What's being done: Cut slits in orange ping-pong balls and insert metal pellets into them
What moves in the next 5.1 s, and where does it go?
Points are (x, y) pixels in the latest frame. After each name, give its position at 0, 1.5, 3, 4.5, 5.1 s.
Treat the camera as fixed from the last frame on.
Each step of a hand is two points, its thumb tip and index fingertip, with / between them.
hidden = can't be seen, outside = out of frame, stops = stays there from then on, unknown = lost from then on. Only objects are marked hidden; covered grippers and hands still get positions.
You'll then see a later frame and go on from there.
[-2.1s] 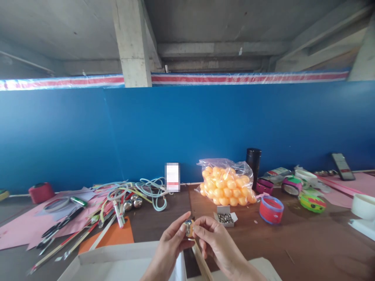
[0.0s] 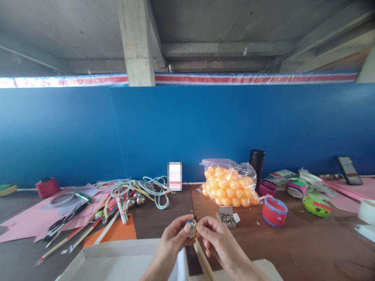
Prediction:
orange ping-pong ball studded with metal tacks: (190, 228) (191, 231) (176, 217) (169, 216) (169, 215)
small hammer with wooden handle: (202, 255) (202, 255) (196, 245) (193, 229) (193, 227)
left hand: (188, 225)/(193, 218) (190, 227)/(194, 220) (172, 215)/(175, 208) (167, 213)/(168, 210) (167, 213)/(167, 212)
right hand: (199, 223)/(200, 232) (197, 226)/(199, 233) (207, 263)/(203, 252) (195, 236)/(197, 235) (196, 236)/(198, 235)

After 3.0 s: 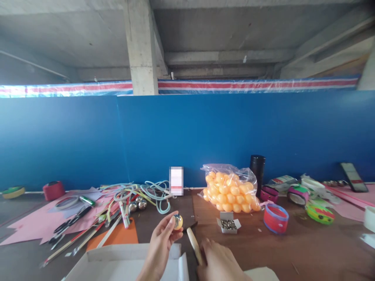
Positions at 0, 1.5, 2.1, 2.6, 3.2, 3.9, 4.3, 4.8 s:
orange ping-pong ball studded with metal tacks: (177, 222) (170, 220) stops
small hammer with wooden handle: (197, 251) (193, 233) (194, 231) (194, 230) (190, 235) (191, 233) (191, 231) (194, 229)
left hand: (173, 219)/(176, 213) (168, 217)/(169, 215) stops
right hand: (208, 269)/(203, 258) (196, 241)/(198, 240) (196, 240)/(198, 240) (197, 239)/(199, 238) (197, 248)/(195, 242) (196, 244)/(196, 240) (197, 244)/(196, 240) (197, 239)/(198, 237)

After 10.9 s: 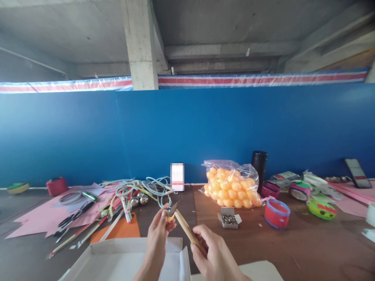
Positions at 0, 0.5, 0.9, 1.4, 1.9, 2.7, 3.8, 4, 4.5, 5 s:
orange ping-pong ball studded with metal tacks: (170, 215) (170, 214) (171, 214) (170, 214) (170, 214) (170, 215) (173, 218) (174, 218) (175, 220) (184, 224)
small hammer with wooden handle: (189, 233) (191, 228) (190, 232) (206, 233) (206, 240) hidden (206, 249) stops
left hand: (167, 212)/(166, 205) (167, 212)/(166, 206) (167, 212)/(167, 206) (168, 212)/(168, 207) (167, 212)/(169, 209) (168, 212)/(169, 208) (171, 214)/(172, 209) (171, 214)/(172, 209) (174, 214)/(176, 211) (183, 216)/(186, 215)
right hand: (198, 246)/(195, 240) (199, 244)/(195, 237) (198, 245)/(194, 239) (203, 226)/(202, 223) (202, 233)/(201, 228) unknown

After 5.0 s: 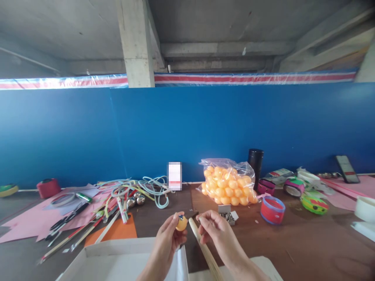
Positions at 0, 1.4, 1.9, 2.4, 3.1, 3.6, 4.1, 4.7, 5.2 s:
orange ping-pong ball studded with metal tacks: (181, 222) (183, 224) (188, 225) stops
left hand: (180, 215)/(183, 214) (182, 218)/(185, 214) (186, 219)/(189, 214) (188, 221)/(190, 215) stops
right hand: (200, 216)/(201, 223) (219, 207)/(220, 212) (201, 219)/(200, 223) (195, 224)/(194, 227) (195, 224)/(197, 228) (196, 224)/(199, 231) stops

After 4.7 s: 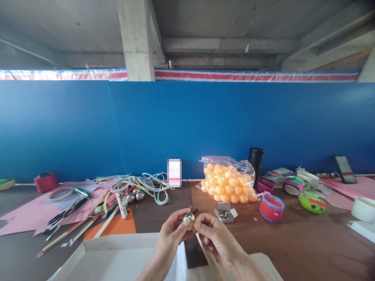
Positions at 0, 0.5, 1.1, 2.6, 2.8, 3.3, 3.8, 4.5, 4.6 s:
orange ping-pong ball studded with metal tacks: (189, 221) (189, 221) (189, 221) (189, 221) (182, 216) (174, 213) (167, 213) stops
small hammer with wooden handle: (204, 245) (204, 245) (204, 245) (204, 245) (204, 245) (202, 240) (188, 227) stops
left hand: (188, 218)/(189, 211) (188, 218)/(189, 211) (188, 219)/(189, 211) (189, 220)/(191, 213) (180, 214)/(182, 207) (172, 210)/(171, 206) (166, 207)/(164, 205) stops
right hand: (197, 221)/(200, 228) (197, 221)/(201, 228) (196, 221)/(200, 228) (194, 220)/(197, 226) (200, 231)/(204, 233) (201, 243)/(200, 242) (193, 237)/(194, 236) (192, 240)/(194, 239) (192, 241)/(193, 240)

